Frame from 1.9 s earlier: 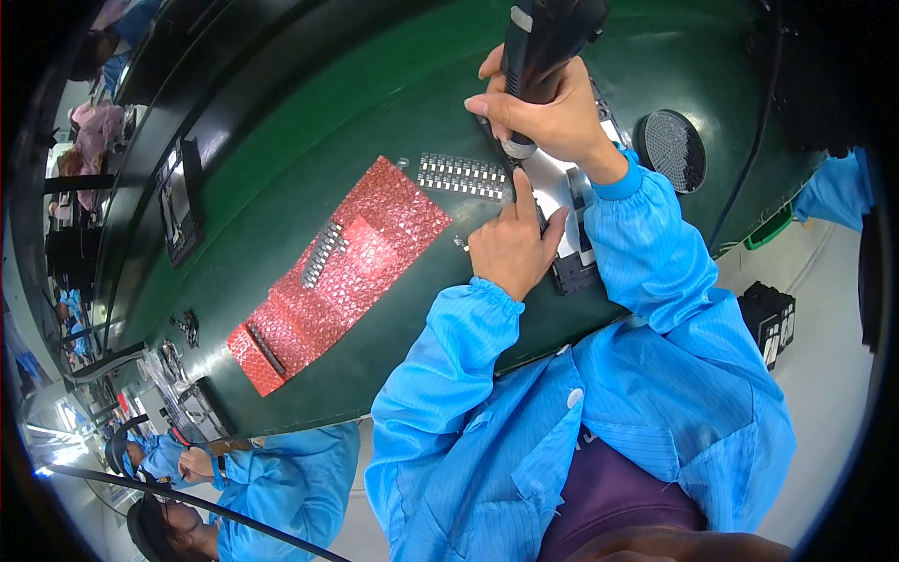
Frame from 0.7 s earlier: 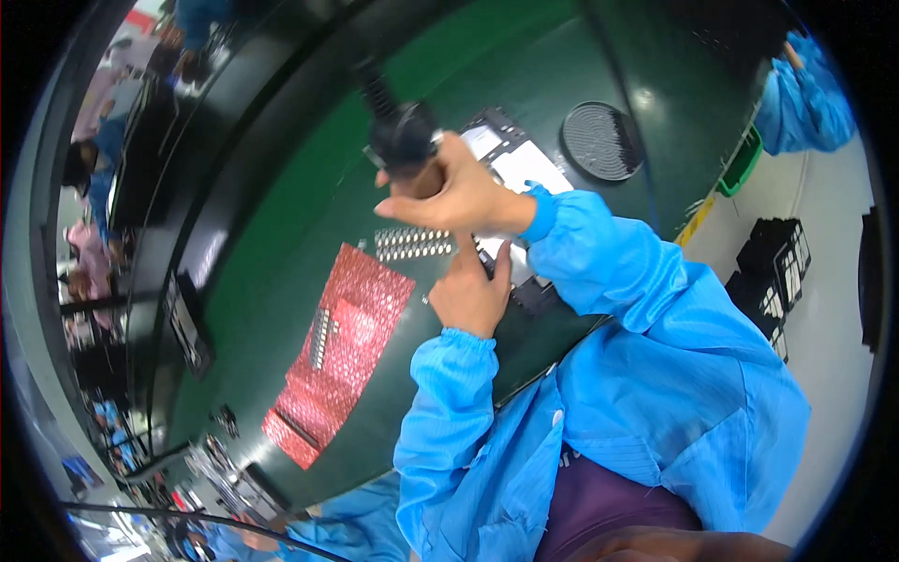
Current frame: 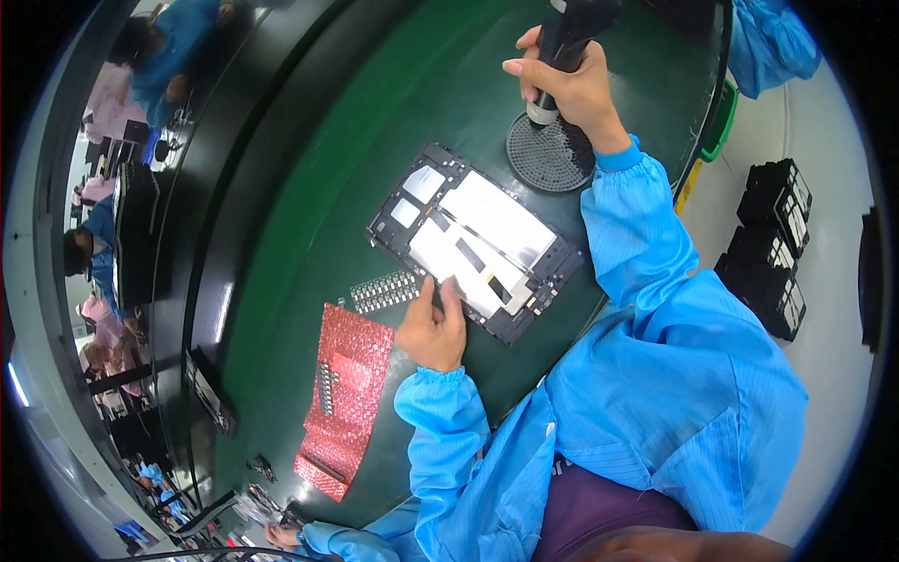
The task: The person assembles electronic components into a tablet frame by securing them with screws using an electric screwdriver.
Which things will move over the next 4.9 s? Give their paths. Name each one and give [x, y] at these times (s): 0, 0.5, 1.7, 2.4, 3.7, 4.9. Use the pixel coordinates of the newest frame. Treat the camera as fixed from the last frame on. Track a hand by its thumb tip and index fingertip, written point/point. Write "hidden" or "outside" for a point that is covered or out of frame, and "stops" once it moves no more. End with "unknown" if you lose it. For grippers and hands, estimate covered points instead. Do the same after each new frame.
black electric screwdriver: [562, 49] [560, 49] [354, 222] [355, 221] [365, 243] [463, 141]
black tablet frame with silver panels: [475, 242] [475, 242] [475, 242] [475, 242] [464, 285] [257, 176]
left hand: [447, 284]/[420, 273] [426, 282]/[406, 274] [541, 301]/[529, 281] [541, 298]/[531, 278] [571, 341]/[568, 326] [394, 278]/[367, 262]
right hand: [510, 65]/[519, 47] [510, 67]/[519, 50] [353, 273]/[346, 242] [358, 268]/[348, 239] [365, 288]/[356, 262] [439, 194]/[432, 147]

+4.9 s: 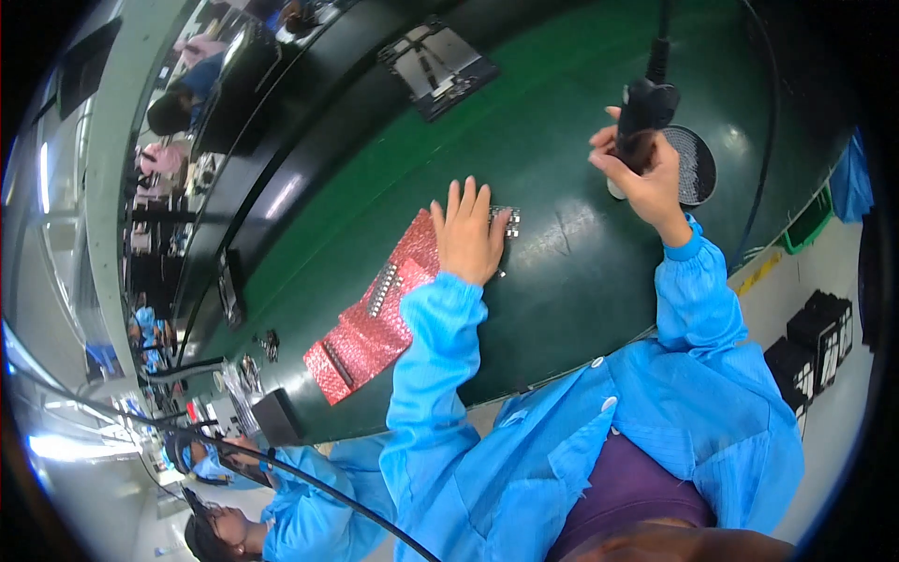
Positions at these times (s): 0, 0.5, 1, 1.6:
black electric screwdriver: [639, 124] [630, 55] stops
left hand: [507, 217]/[488, 193] [487, 263]/[471, 238] [496, 254]/[479, 229] [520, 242]/[498, 219]
right hand: [595, 157]/[604, 118] [720, 249]/[744, 227] unknown

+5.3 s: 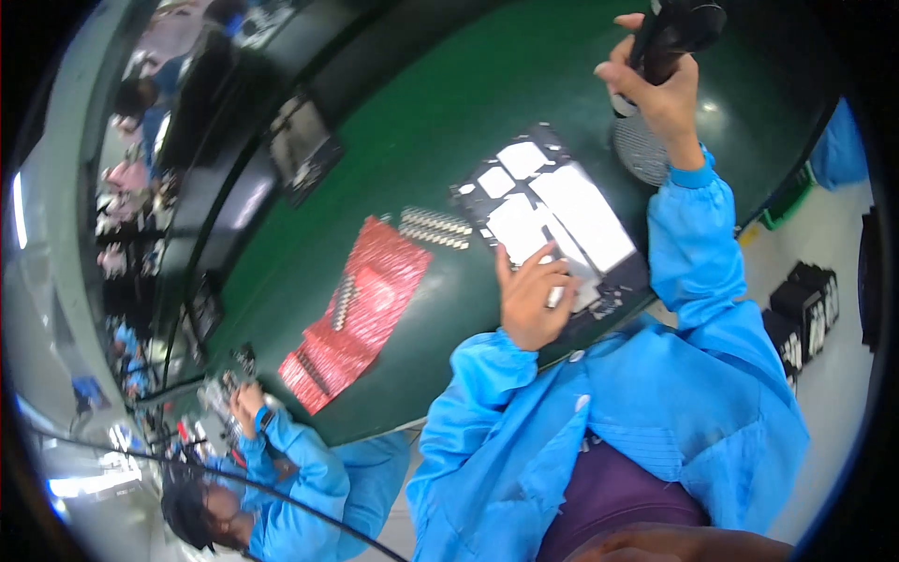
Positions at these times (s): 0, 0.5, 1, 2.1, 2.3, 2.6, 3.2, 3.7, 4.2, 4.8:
black electric screwdriver: [660, 45] [707, 89] [695, 84] [687, 125] [683, 130] [684, 129] [647, 185] [537, 173] [531, 172] [539, 216]
black tablet frame with silver panels: [551, 228] [559, 204] [549, 191] stops
small metal bracket: hidden hidden hidden [542, 293] [545, 277] [539, 268] hidden hidden hidden hidden
left hand: [572, 280]/[567, 281] [556, 249]/[551, 253] [456, 231]/[451, 235] [527, 286]/[521, 283] [538, 279]/[531, 277] [534, 273]/[524, 272] [563, 301]/[544, 279] [576, 279]/[549, 241] stops
right hand: [604, 63]/[612, 27] [639, 85]/[650, 64] [623, 91]/[636, 74] [661, 82]/[675, 65] [722, 104]/[714, 80] [663, 84]/[676, 67] [655, 141]/[658, 100] [504, 202]/[503, 163] [503, 204]/[502, 166] [505, 235]/[502, 206]

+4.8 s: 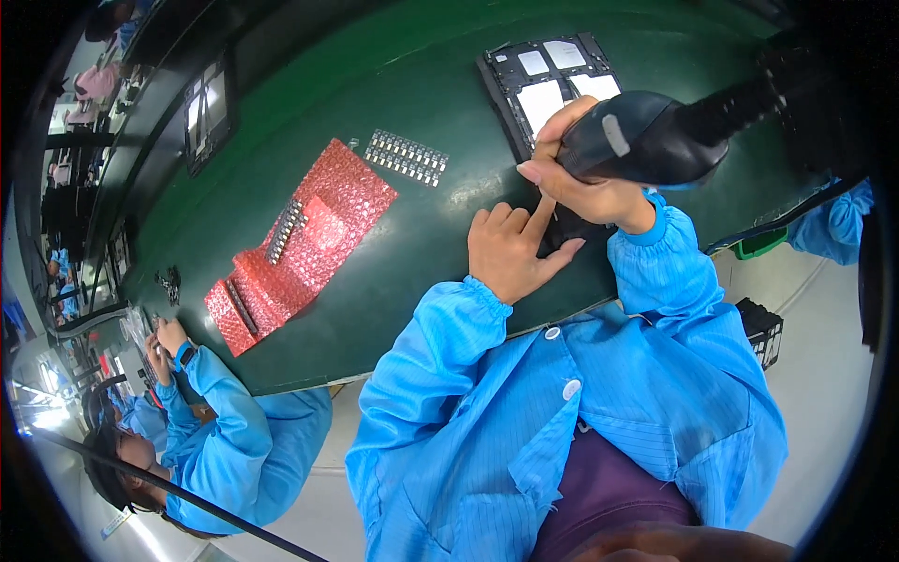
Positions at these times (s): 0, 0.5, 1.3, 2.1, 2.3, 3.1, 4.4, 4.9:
black electric screwdriver: [625, 140] [749, 102] [722, 95] [706, 112] [673, 107] [641, 167] [761, 98] [713, 70]
left hand: [570, 244]/[550, 199] [561, 245]/[543, 199] [555, 253]/[550, 213] [564, 240]/[566, 208] [565, 241]/[566, 209] [564, 245]/[562, 220] [388, 205]/[380, 200] [496, 184]/[491, 183]
right hand: [524, 171]/[537, 134] [711, 89]/[718, 70] [673, 84]/[687, 73] [612, 130]/[635, 88] [573, 141]/[595, 101] [544, 186]/[563, 151] [706, 80]/[716, 73] [663, 58]/[678, 52]

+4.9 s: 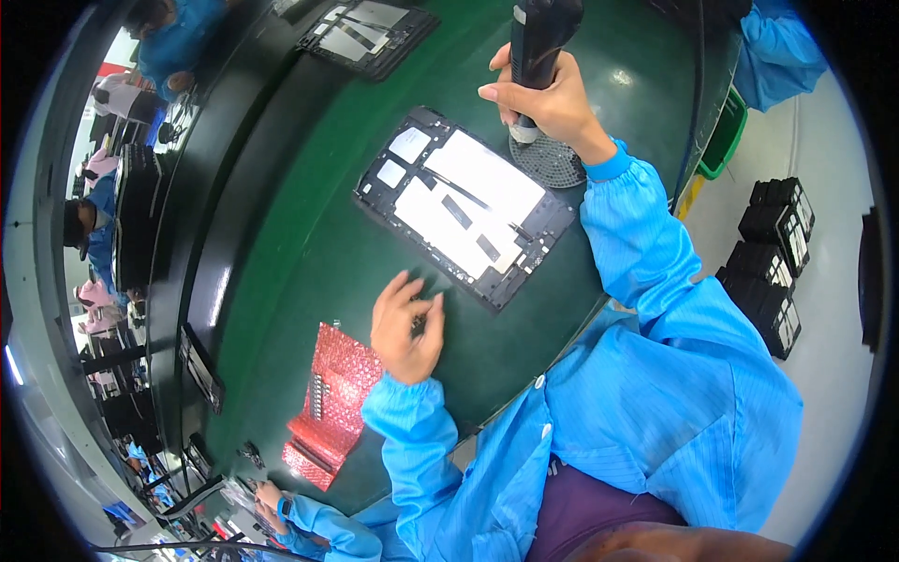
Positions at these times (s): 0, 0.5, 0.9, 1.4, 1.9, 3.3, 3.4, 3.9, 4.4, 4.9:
black electric screwdriver: [537, 53] [528, 55] [571, 49] [569, 52] [454, 120] [382, 143] [381, 142] [379, 156] [378, 163] [392, 199]
black tablet frame with silver panels: [464, 208] [464, 208] [464, 208] [464, 208] [467, 225] [458, 242] stops
left hand: [431, 296]/[424, 301] [476, 264]/[467, 271] [416, 269]/[410, 267] [415, 238]/[410, 237] [421, 239]/[368, 210] [428, 251]/[420, 237] [427, 249]/[420, 237] [403, 248]/[390, 242] [419, 241]/[407, 246] [415, 239]/[405, 241]
right hand: [484, 90]/[495, 68] [481, 96]/[492, 75] [513, 80]/[520, 52] [514, 77]/[519, 51] [397, 204]/[384, 157] [349, 234]/[341, 194] [348, 233]/[342, 193] [354, 238]/[341, 202] [358, 246]/[346, 215] [359, 268]/[358, 234]

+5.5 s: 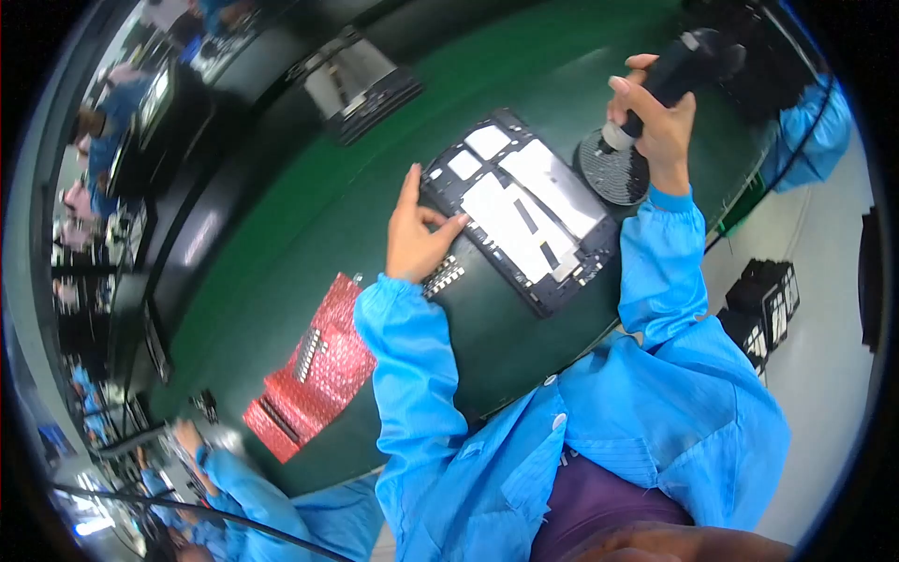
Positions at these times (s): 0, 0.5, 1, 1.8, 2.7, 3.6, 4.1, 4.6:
black electric screwdriver: [671, 81] [643, 83] [621, 81] [563, 102] [511, 132] [535, 151] [723, 175] [680, 152]
black tablet frame with silver panels: [520, 211] [537, 220] [539, 221] [528, 234] [530, 238] [532, 246] [542, 231] [530, 199]
left hand: [463, 221]/[412, 169] [463, 215]/[435, 185] [458, 217]/[438, 187] [470, 206]/[454, 181] [478, 202]/[463, 178] [477, 203]/[461, 178] [468, 209]/[449, 182] [560, 294]/[571, 270]
right hand: [615, 82]/[626, 60] [589, 92]/[601, 76] [572, 100]/[584, 87] [490, 160]/[499, 124] [451, 206]/[453, 170] [464, 215]/[466, 175] [655, 177]/[674, 143] [603, 179]/[621, 140]

